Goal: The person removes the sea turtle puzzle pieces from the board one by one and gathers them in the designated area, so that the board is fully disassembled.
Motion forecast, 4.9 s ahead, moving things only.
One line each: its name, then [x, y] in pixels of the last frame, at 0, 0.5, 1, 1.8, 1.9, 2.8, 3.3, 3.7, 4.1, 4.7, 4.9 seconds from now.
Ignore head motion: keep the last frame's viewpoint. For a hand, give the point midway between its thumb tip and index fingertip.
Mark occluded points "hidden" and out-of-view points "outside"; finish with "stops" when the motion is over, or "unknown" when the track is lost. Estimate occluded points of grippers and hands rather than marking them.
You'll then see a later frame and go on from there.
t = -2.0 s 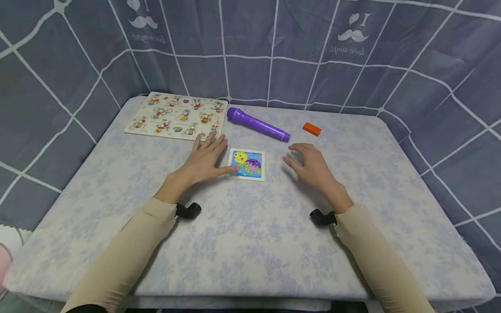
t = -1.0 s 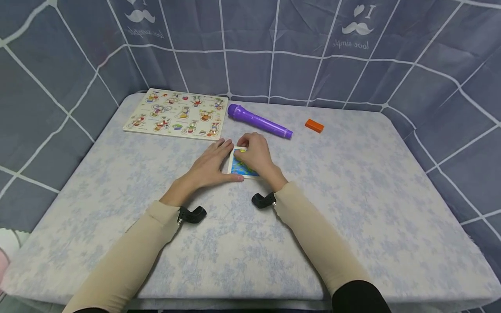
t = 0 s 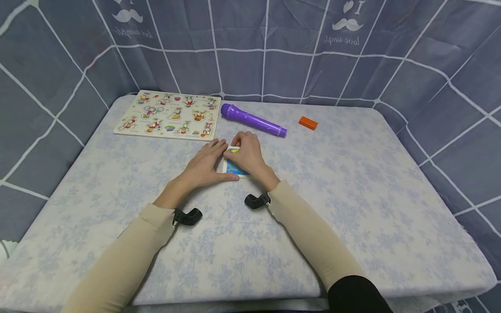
blue corner puzzle piece with yellow turtle head: [234, 151] [234, 150] [235, 149] [270, 149] [272, 148] hidden hidden hidden hidden hidden hidden
right hand: [227, 150] [227, 148] [227, 148] [266, 142] [268, 143] [244, 150] [241, 153] [240, 153] [240, 156] stops

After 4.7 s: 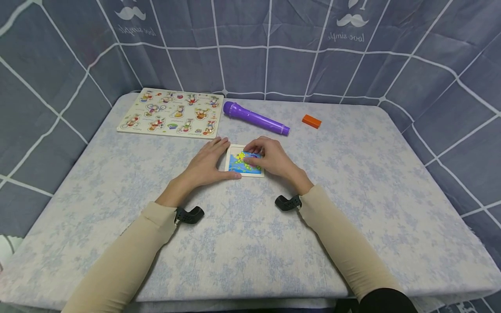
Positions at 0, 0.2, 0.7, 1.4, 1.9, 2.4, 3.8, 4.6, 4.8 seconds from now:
blue and yellow edge puzzle piece with purple tip: [249, 154] [249, 153] [260, 150] [288, 148] stops
right hand: [242, 156] [242, 156] [259, 146] [288, 143] [275, 147] [278, 146] [283, 145] [247, 153] [247, 153]

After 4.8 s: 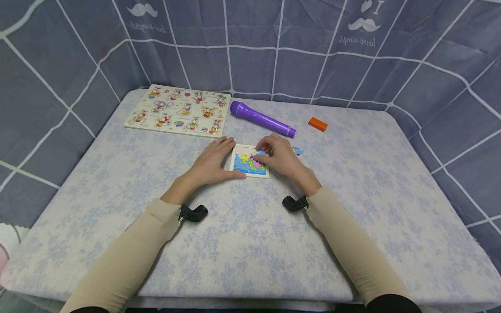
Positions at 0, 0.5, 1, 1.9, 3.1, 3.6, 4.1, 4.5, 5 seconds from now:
blue corner puzzle piece with purple patch: [261, 153] [260, 152] [262, 151] [306, 142] [309, 151] stops
right hand: [253, 154] [253, 154] [253, 152] [305, 138] [310, 147] [307, 152] [307, 148] [284, 147] [247, 153]

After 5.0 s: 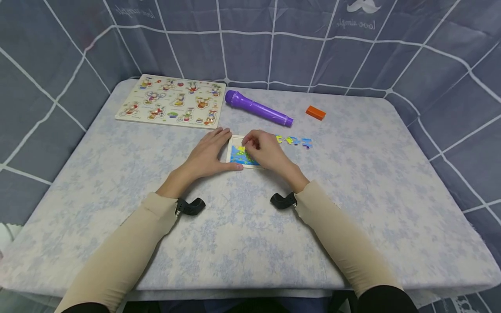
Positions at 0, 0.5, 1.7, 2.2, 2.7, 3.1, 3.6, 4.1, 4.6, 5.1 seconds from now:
blue edge puzzle piece with yellow turtle chin: [237, 150] [238, 150] [277, 150] [278, 151] [278, 151] [277, 151] hidden hidden hidden hidden
right hand: [243, 145] [236, 150] [277, 145] [278, 152] [277, 152] [274, 151] [243, 148] stops

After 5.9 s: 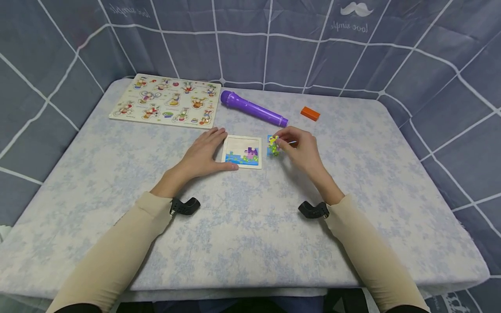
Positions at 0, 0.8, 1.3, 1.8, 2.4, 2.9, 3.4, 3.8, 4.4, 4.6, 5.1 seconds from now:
yellow, green and purple puzzle piece: [275, 145] [288, 151] stops
purple and pink turtle shell puzzle piece: [252, 152] [252, 152] [252, 152] [252, 152] [252, 152] [252, 152] [252, 152] [252, 150] [252, 149] [259, 147] [301, 149]
right hand: [273, 139] [285, 154] [284, 155] [284, 155] [291, 141] [251, 150] [249, 152] [249, 152] [255, 143] [262, 142] [303, 145]

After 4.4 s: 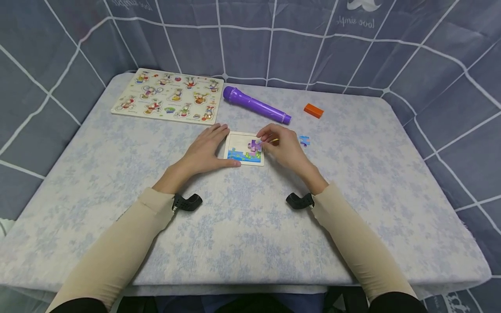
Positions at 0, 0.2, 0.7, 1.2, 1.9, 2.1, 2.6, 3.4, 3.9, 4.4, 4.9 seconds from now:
purple and pink turtle shell puzzle piece: [255, 146] [262, 145] [304, 147] [306, 152] [306, 152] [306, 151] hidden hidden hidden [305, 152] [305, 152]
right hand: [258, 140] [265, 140] [307, 143] [309, 151] [305, 152] [304, 151] [279, 149] [276, 150] [276, 151] [254, 148] [234, 150]

